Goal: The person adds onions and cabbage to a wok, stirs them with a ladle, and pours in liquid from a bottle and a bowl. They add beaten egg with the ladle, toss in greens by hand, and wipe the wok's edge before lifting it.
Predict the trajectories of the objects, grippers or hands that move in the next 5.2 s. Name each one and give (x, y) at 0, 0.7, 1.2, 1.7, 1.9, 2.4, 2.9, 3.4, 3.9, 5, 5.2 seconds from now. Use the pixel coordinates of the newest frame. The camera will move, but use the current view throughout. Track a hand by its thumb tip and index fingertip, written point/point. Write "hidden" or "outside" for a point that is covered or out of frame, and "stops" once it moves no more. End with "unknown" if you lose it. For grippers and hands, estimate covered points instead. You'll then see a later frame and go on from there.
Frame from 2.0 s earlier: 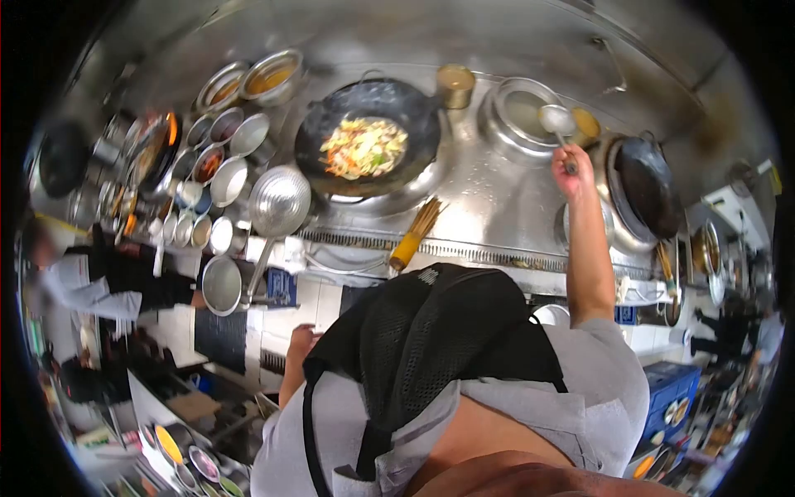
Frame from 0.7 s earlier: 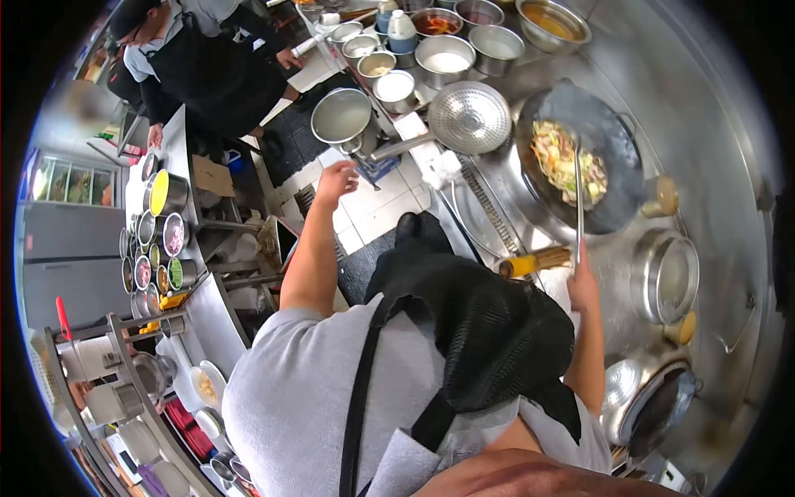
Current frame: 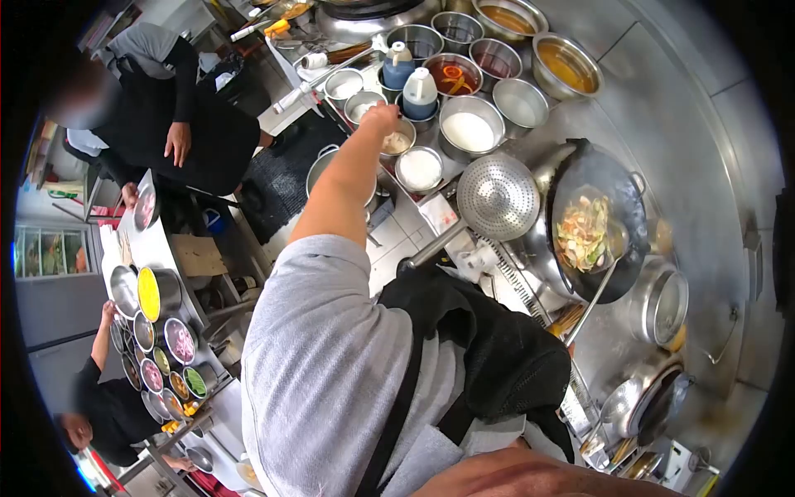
long-handled steel ladle: (615, 246) (620, 225) (631, 194) (520, 162) (492, 172) (493, 180) (503, 181) (512, 162) (471, 128) (483, 122) (470, 122)
small metal seasoning spoon: hidden (389, 158) (394, 175) (381, 181) (389, 180) (362, 128) (391, 138) (381, 152) (388, 122) (360, 106) (351, 106)
left hand: (389, 118)/(394, 109) (355, 150)/(361, 151) (371, 172)/(377, 173) (355, 182)/(361, 181) (359, 180)/(366, 180) (364, 138)/(362, 140) (383, 141)/(381, 140) (360, 149)/(368, 151) (352, 124)/(361, 124) (332, 109)/(340, 109) (323, 114)/(327, 112)
right hand: (555, 343)/(562, 337) (563, 328)/(571, 320) (575, 321)/(582, 310) (564, 322)/(564, 301) (556, 321)/(554, 299) (549, 327)/(547, 298) (544, 327)/(547, 302) (552, 320)/(558, 290) (543, 283)/(540, 248) stops

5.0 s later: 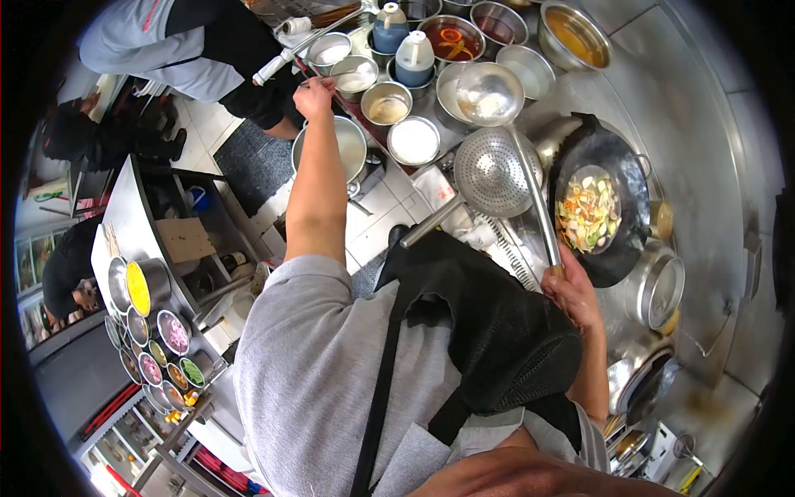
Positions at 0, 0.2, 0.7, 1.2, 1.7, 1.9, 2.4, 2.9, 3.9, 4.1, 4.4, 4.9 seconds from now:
long-handled steel ladle: (489, 96) (475, 94) (455, 93) (480, 96) (493, 92) (493, 92) (468, 86) (441, 92) (478, 87) (467, 86) (454, 88) (487, 2)
small metal seasoning spoon: (347, 73) (337, 74) (370, 68) (313, 54) (322, 55) (321, 54) (313, 53) (354, 77) (347, 73) (343, 70) (354, 62) (350, 80)
left hand: (316, 78)/(324, 77) (305, 84)/(310, 81) (319, 76)/(330, 75) (287, 54)/(289, 57) (300, 52)/(300, 58) (295, 56)/(304, 58) (276, 66)/(284, 64) (324, 71)/(331, 74) (314, 75)/(323, 75) (303, 73)/(312, 72) (324, 55)/(327, 61) (340, 122)/(322, 116)
right hand: (548, 279)/(550, 238) (545, 276)/(545, 236) (540, 271)/(536, 230) (542, 274)/(542, 234) (538, 275)/(542, 237) (537, 273)/(541, 236) (535, 266)/(537, 228) (530, 266)/(526, 228) (541, 269)/(542, 232) (538, 268)/(537, 231) (535, 269)/(530, 227) (542, 135)/(536, 113)

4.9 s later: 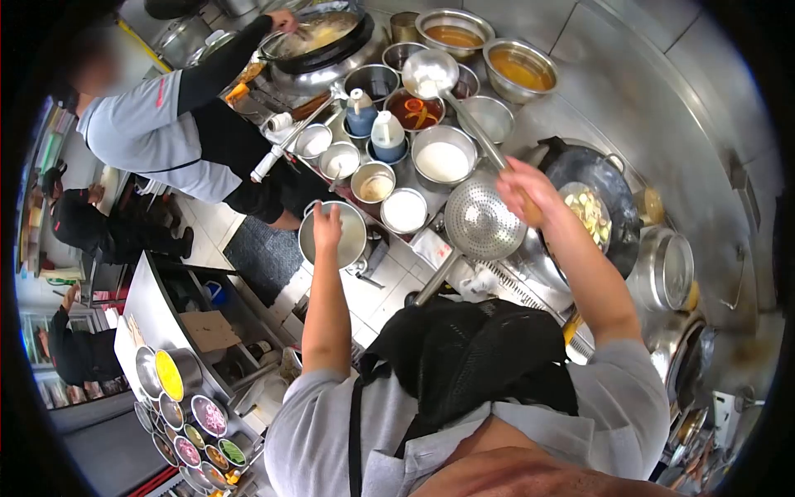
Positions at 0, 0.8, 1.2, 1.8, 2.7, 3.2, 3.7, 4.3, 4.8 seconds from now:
long-handled steel ladle: (430, 75) (410, 54) (418, 41) (542, 67) (624, 240) (628, 243) (626, 261) (619, 256) (609, 136)
left hand: (337, 207)/(321, 205) (317, 376)/(319, 376) (307, 357)/(308, 354) (314, 318)/(316, 318) (398, 366)/(397, 353) (380, 377)/(376, 372) (389, 380)/(389, 366) (395, 377)/(396, 364) (387, 369)/(389, 358)
right hand: (503, 177)/(496, 158) (423, 90)/(424, 88) (436, 86)/(440, 87) (577, 169)/(572, 151) (597, 329)/(604, 304) (590, 321)/(609, 301) (585, 337)/(602, 313) (588, 364)/(606, 343) (592, 299)/(612, 269)

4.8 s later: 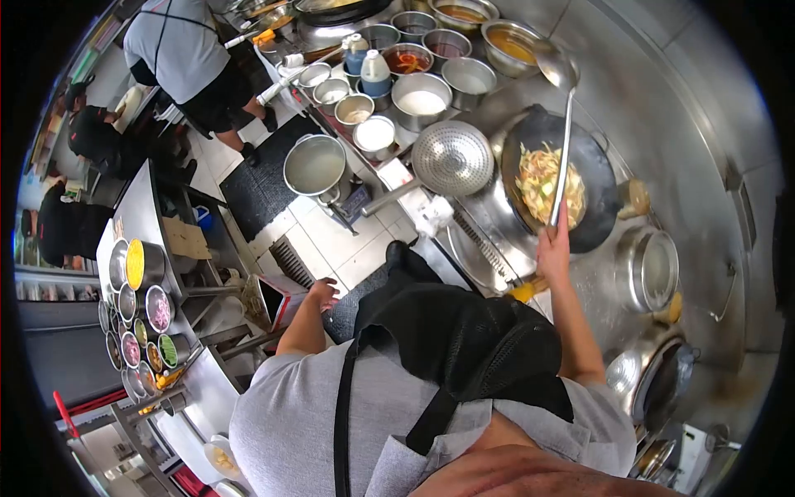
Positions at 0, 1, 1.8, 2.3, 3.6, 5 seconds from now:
long-handled steel ladle: (558, 66) (362, 9) (367, 6) (492, 26) (597, 217) (595, 185)
plastic bottle of dark sauce: (375, 73) (375, 73) (375, 73) (376, 70) (525, 176) (381, 53)
left hand: (331, 291)/(337, 283) (315, 238)/(318, 233) (320, 150)/(323, 144) (387, 86)/(362, 65) (552, 191)/(544, 183) (397, 54)/(366, 31)
right hand: (543, 232)/(566, 202) (397, 59)/(403, 46) (404, 54)/(408, 45) (542, 162)/(545, 136) (558, 355)/(573, 324) (557, 314)/(581, 285)

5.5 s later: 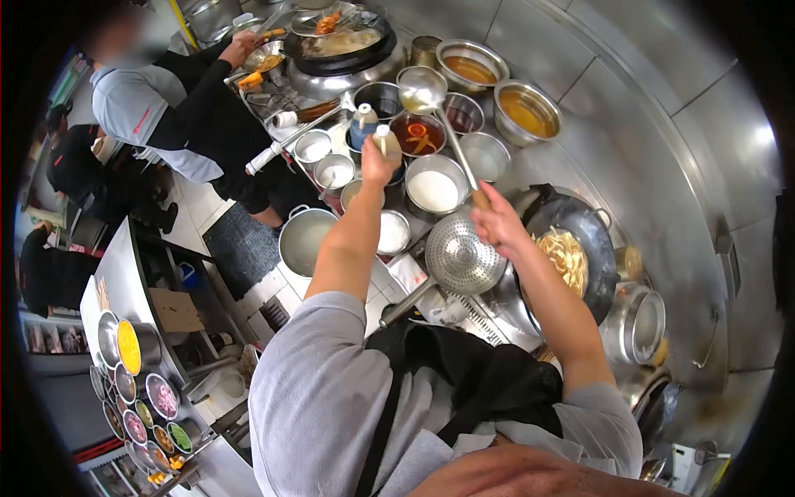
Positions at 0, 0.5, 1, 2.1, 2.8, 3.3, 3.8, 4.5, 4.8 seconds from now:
long-handled steel ladle: (421, 89) (380, 97) (393, 59) (616, 302) (603, 300) (605, 289) (610, 298) (623, 293) (586, 280)
left hand: (398, 161)/(374, 133) (349, 270)/(346, 261) (314, 356)/(314, 352) (342, 369)/(349, 360) (354, 361)/(358, 346) (334, 350)/(345, 344) (342, 354)/(342, 348) (334, 358)/(331, 358) (334, 357)/(333, 356)
right hand: (474, 216)/(480, 185) (427, 166)/(426, 139) (443, 150)/(446, 125) (590, 383)/(599, 357) (546, 378)/(570, 361) (549, 369)/(574, 351) (563, 378)/(585, 360) (573, 363)/(594, 343) (558, 379)/(573, 351)

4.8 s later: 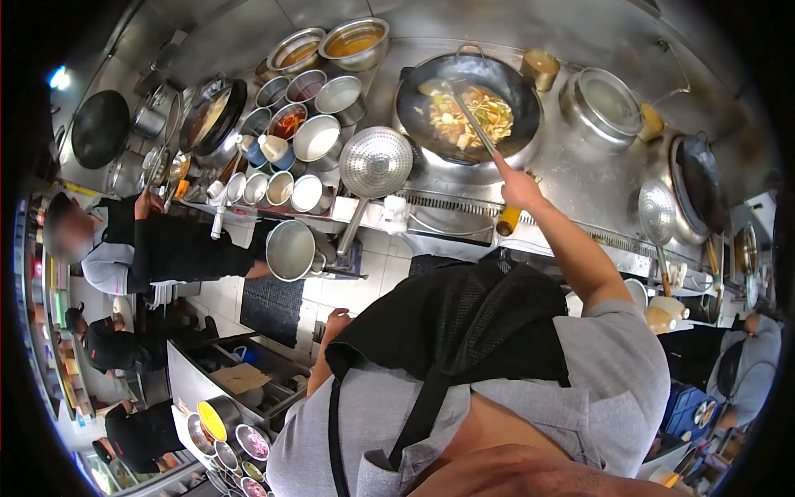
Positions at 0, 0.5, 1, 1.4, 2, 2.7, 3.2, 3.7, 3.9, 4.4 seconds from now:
long-handled steel ladle: (439, 91) (474, 122) (485, 110) (467, 97) (429, 101) (460, 120) (457, 123) (626, 94) (655, 104) (638, 112)
left hand: (352, 318)/(351, 318) (350, 303)/(351, 294) (347, 288)/(351, 279) (334, 297)/(339, 289) (327, 291)/(331, 280) (347, 271)/(353, 264) (344, 297)/(352, 292) (376, 267)/(377, 259) (403, 267)/(404, 258) (404, 269)/(404, 258)
right hand: (510, 185)/(501, 152) (587, 234)/(570, 199) (548, 232)/(545, 194) (500, 202)/(512, 174) (521, 200)/(507, 168) (530, 246)/(522, 213) (528, 255)/(528, 217) (606, 173)/(622, 162) (613, 152)/(626, 147) (637, 189)/(639, 178)

